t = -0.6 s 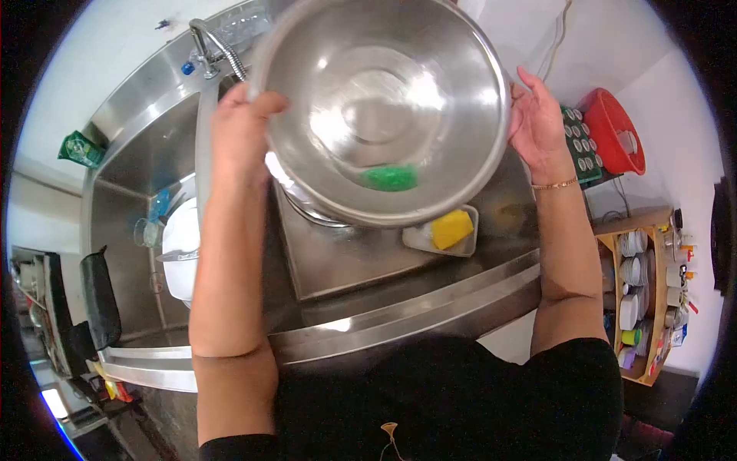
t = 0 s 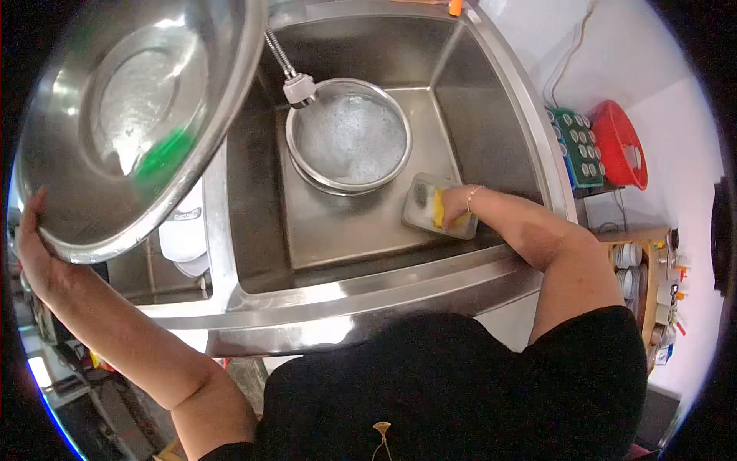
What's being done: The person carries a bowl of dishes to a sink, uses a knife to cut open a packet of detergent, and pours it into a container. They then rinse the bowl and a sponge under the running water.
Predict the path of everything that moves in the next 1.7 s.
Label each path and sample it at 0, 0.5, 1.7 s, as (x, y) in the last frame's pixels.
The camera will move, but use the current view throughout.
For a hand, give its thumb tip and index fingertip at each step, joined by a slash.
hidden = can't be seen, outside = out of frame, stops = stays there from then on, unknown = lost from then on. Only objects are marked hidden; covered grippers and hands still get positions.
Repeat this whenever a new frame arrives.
large stainless steel bowl: (138, 109) (130, 145) (376, 43)
yellow sponge: (443, 209) (446, 212) (455, 192)
green scouring pad: (164, 157) (161, 201) (408, 99)
left hand: (44, 190)/(48, 179) (60, 234)/(60, 220) (268, 25)/(266, 13)
right hand: (447, 228)/(452, 210) (439, 225)/(446, 209) (455, 183)/(459, 182)

